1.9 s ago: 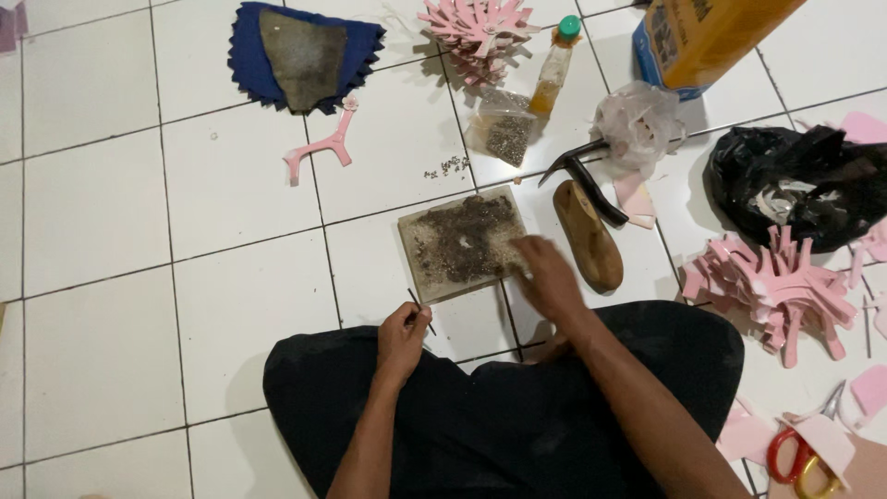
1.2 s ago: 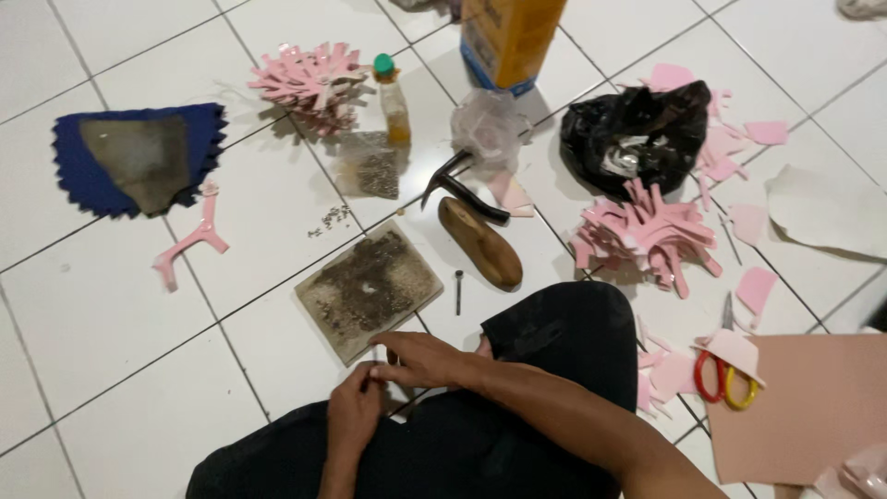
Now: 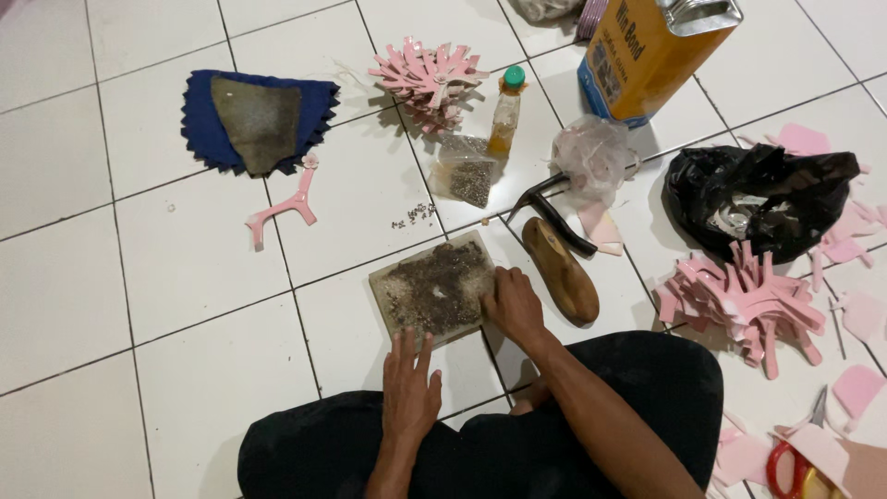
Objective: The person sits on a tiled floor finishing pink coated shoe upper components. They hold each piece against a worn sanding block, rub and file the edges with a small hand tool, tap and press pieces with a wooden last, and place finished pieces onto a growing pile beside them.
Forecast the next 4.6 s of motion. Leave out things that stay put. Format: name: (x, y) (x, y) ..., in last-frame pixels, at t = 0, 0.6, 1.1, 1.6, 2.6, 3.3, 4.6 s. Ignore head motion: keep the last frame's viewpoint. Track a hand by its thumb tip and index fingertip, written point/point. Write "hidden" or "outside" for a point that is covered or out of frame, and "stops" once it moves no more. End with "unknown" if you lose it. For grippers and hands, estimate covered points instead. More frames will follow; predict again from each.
pink branched shoe strap: hidden hidden hidden hidden (362, 376) (400, 352) (461, 388)
bundle of plain pink shoe straps: (741, 305) (741, 305) (734, 298) (726, 295) (729, 307) stops
left hand: (435, 372)/(426, 335) (424, 376)/(405, 337) (428, 373)/(408, 340) (431, 369)/(412, 336) (401, 332)/(416, 319) (394, 327)/(399, 318) (471, 373)/(468, 345)
right hand: (482, 291)/(495, 272) (707, 298)/(736, 285) (788, 309)/(799, 300) (772, 297)/(777, 283) (421, 266)/(427, 257) (410, 229)/(416, 228) (476, 359)/(473, 349)

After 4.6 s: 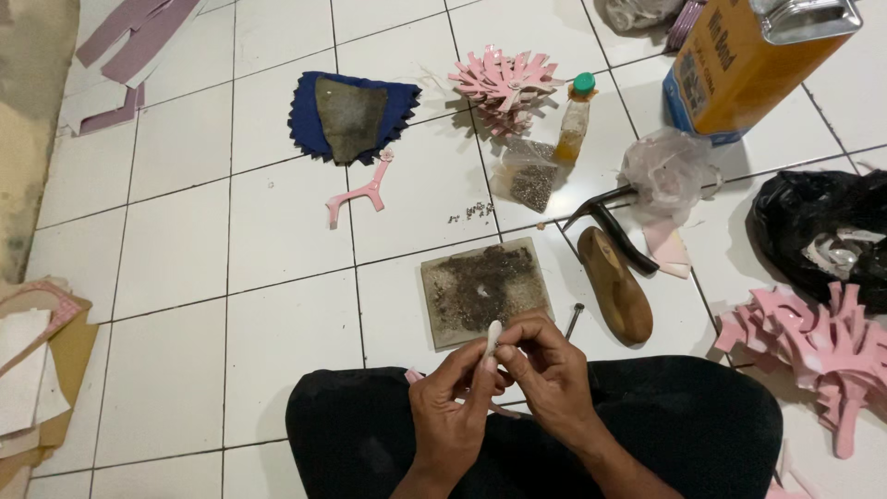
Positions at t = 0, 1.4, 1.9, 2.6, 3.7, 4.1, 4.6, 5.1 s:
pink branched shoe strap: (482, 374) (472, 405) (449, 406) hidden hidden hidden (423, 377) (431, 388)
black plastic bag of metal ornaments: (825, 233) (825, 233) (825, 233) (854, 238) (800, 275) (748, 265) (747, 251) (747, 251)
bundle of plain pink shoe straps: (818, 349) (818, 349) (818, 349) (818, 349) (818, 349) (818, 349) (818, 349) (758, 373)
left hand: (493, 360)/(495, 335) (472, 369)/(498, 378) (446, 374)/(450, 372) (603, 395)/(605, 375) (578, 377)/(600, 383) (574, 382)/(597, 391) (578, 382)/(603, 394) (429, 374)/(437, 376)
right hand: (501, 349)/(500, 341) (489, 386)/(486, 365) (486, 362)/(478, 358) (840, 247)/(836, 236) (738, 256)/(754, 234) (786, 239)/(787, 223) (787, 468)/(858, 368) (779, 431)/(799, 373)

